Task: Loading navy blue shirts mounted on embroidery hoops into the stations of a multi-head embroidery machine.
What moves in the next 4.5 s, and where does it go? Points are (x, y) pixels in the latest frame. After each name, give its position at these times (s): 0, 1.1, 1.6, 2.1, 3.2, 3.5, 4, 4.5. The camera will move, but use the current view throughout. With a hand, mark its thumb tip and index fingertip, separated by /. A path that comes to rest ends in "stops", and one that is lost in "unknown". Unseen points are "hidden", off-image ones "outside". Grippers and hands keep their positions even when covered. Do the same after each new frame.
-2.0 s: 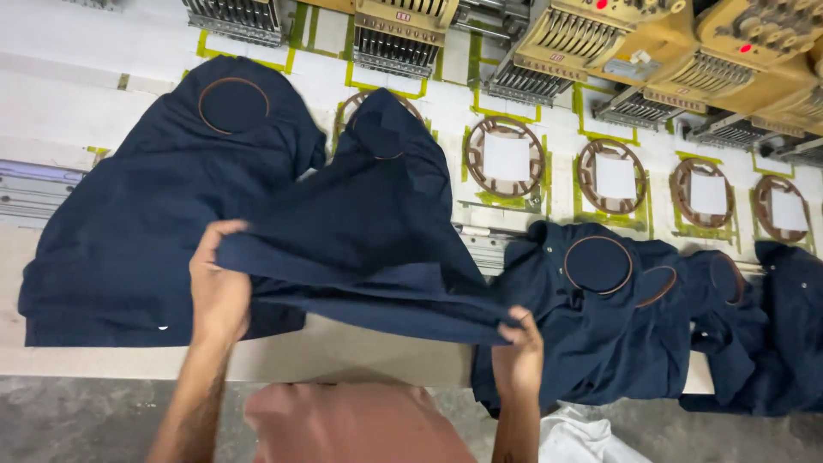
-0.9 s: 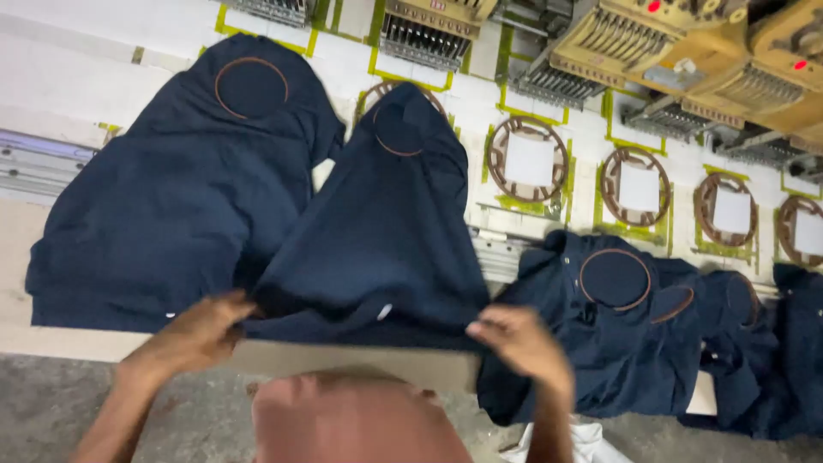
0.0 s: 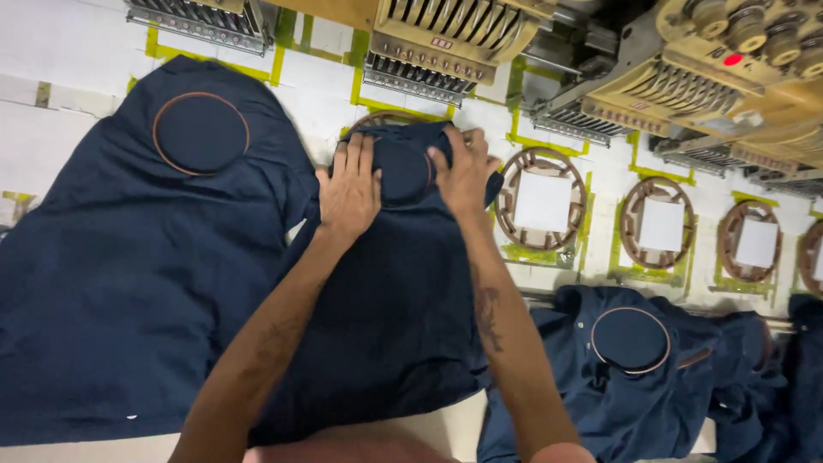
navy blue shirt in embroidery hoop: (388, 277) (381, 266) (381, 264) (390, 262) (390, 260) (391, 260) (378, 252) (381, 257)
left hand: (376, 171)/(369, 135) (382, 151)/(367, 112) (389, 121)/(366, 104) (386, 101)/(361, 97) (384, 100)/(360, 96) (384, 98)/(358, 96) (427, 214)/(420, 197) (430, 256)/(444, 239)
right hand: (431, 153)/(448, 130) (428, 135)/(422, 124) (429, 141)/(428, 129) (435, 131)/(438, 132) (436, 123)/(440, 123) (439, 121)/(446, 128) (440, 143)/(438, 130) (440, 157)/(450, 125)

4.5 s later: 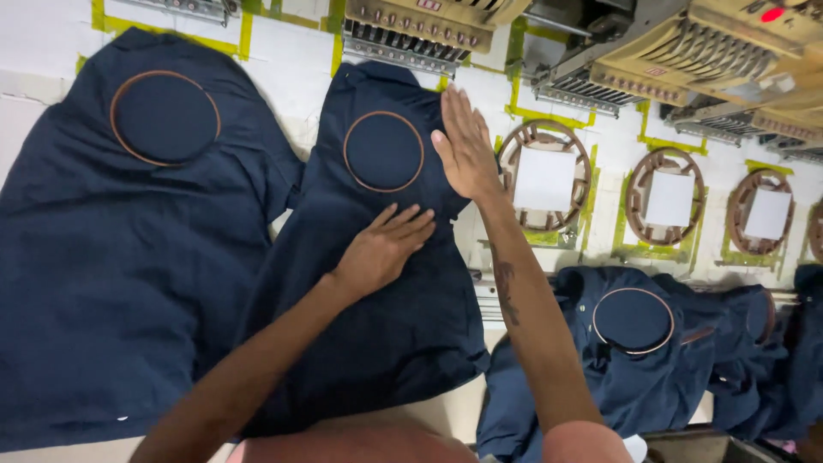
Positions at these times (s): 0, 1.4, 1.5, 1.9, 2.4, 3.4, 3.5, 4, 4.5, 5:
navy blue shirt in embroidery hoop: (373, 248) (373, 251) (373, 254) (373, 256) (368, 267) stops
navy blue shirt in embroidery hoop: (602, 363) (602, 363) (602, 363) (602, 363) (602, 363) (619, 383) (634, 388) (598, 374) (608, 395) (601, 395)
left hand: (425, 245)/(439, 225) (382, 213)/(327, 125) (381, 215)/(327, 128) (390, 212)/(334, 130) (385, 211)/(328, 131) (599, 347)/(601, 312) (622, 376)/(621, 343) (587, 415)/(581, 397) (623, 427)/(617, 419) (629, 430)/(629, 448)
right hand: (434, 135)/(444, 98) (478, 173)/(493, 148) (466, 159)/(470, 133) (426, 163)/(452, 128) (430, 184)/(465, 148) (744, 370)/(747, 356) (769, 375)/(768, 360) (642, 428)/(641, 427) (660, 412)/(653, 423) (649, 440)/(650, 436)

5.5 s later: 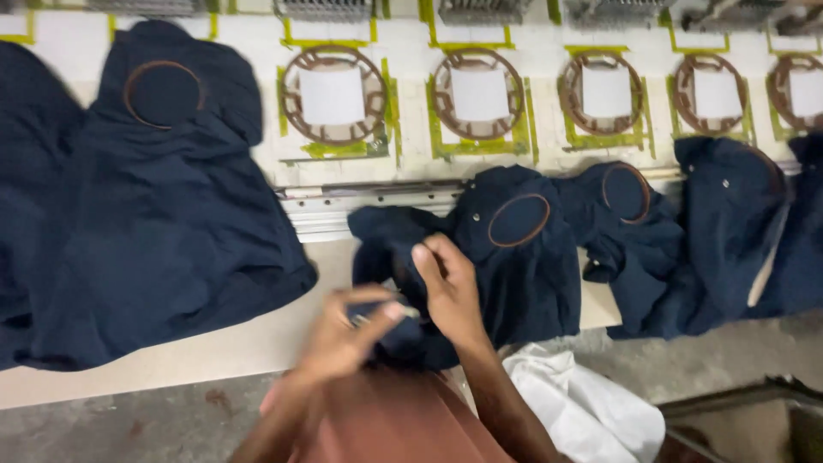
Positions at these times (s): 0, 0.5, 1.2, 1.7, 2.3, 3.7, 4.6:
navy blue shirt in embroidery hoop: (401, 283) (386, 268) (357, 231) (345, 271) (370, 361) (335, 187) (345, 190)
left hand: (398, 316)/(400, 317) (350, 258)/(342, 238) (286, 238)/(277, 232) (287, 297)/(303, 283) (253, 389)/(324, 320) (282, 103)/(287, 83) (300, 98)/(308, 98)
right hand: (422, 245)/(417, 262) (356, 259)/(360, 253) (386, 241)/(378, 219) (382, 264)/(372, 256) (440, 376)/(415, 327) (364, 111)/(364, 102) (362, 119)/(361, 98)

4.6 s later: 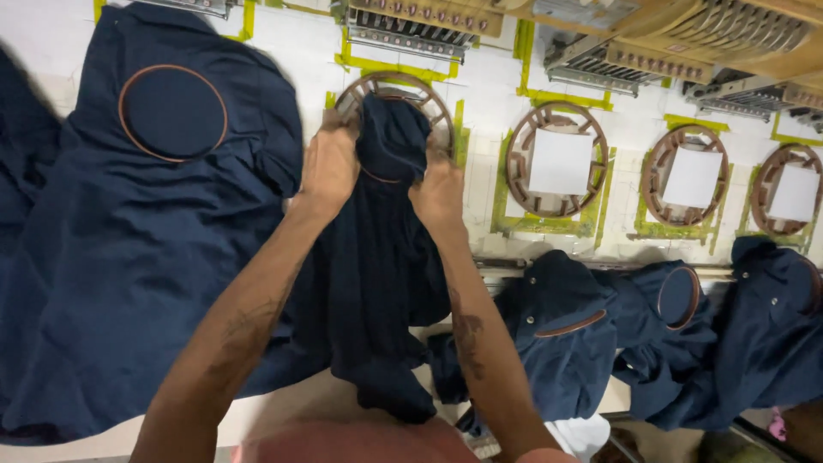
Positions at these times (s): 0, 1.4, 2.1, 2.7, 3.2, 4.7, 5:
navy blue shirt in embroidery hoop: (382, 251) (385, 257) (385, 258) (382, 249) (390, 255) (429, 339) (433, 349)
left hand: (348, 139)/(357, 136) (359, 166)/(334, 117) (365, 169)/(341, 114) (361, 164)/(347, 112) (365, 226)/(335, 173) (396, 384)/(391, 359) (294, 416)/(300, 423)
right hand: (418, 171)/(420, 144) (460, 193)/(448, 164) (398, 193)/(423, 134) (389, 178)/(429, 123) (433, 186)/(450, 144) (610, 432)/(582, 410) (631, 376)/(614, 349)

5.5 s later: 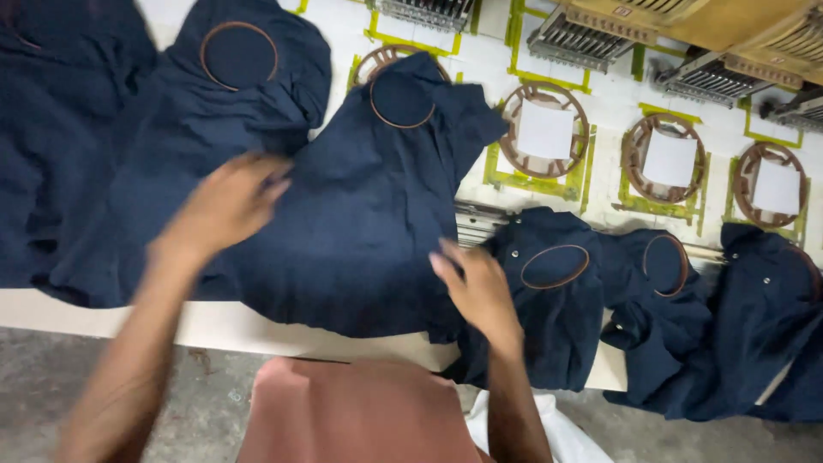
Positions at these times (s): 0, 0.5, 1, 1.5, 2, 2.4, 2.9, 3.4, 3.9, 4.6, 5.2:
navy blue shirt in embroidery hoop: (366, 212) (378, 185) (375, 177) (375, 185) (371, 190) (371, 175) (390, 164) (384, 158) (379, 162) (380, 173) (382, 176)
left hand: (281, 200)/(283, 187) (383, 101)/(374, 72) (381, 91)/(360, 56) (383, 79)/(359, 41) (383, 75)/(359, 36) (394, 67)/(391, 26) (416, 35)/(394, 25) (412, 36)/(392, 28) (410, 84)/(394, 44) (406, 121)/(395, 52) (419, 131)/(410, 58)
right hand: (427, 270)/(433, 254) (416, 79)/(425, 61) (372, 21)/(379, 23) (368, 28)/(376, 27) (365, 21)/(383, 39) (425, 73)/(440, 68) (463, 73)/(478, 52) (432, 76)/(433, 66) (417, 98)/(436, 80) (424, 95)/(443, 68) (424, 99)/(449, 83)

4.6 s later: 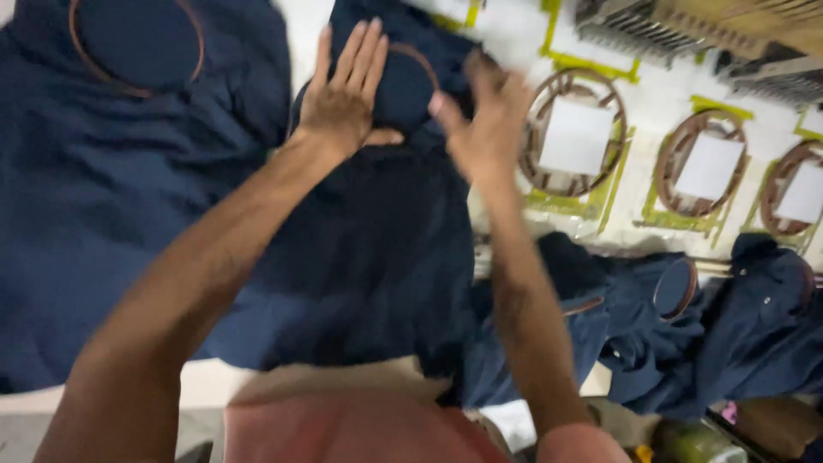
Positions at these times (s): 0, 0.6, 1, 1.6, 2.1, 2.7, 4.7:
navy blue shirt in embroidery hoop: (366, 206) (369, 201) (360, 209) (386, 197) (383, 198) (377, 195) (387, 203)
left hand: (400, 135)/(384, 32) (414, 138)/(405, 40) (382, 126)/(387, 68) (412, 133)/(399, 44) (415, 139)/(400, 35) (448, 122)/(414, 50) (442, 75)/(426, 5)
right hand: (426, 106)/(454, 66) (425, 103)/(460, 79) (406, 120)/(425, 116) (479, 82)/(506, 64) (488, 46)/(481, 39) (466, 20)/(469, 34) (459, 69)/(476, 34)

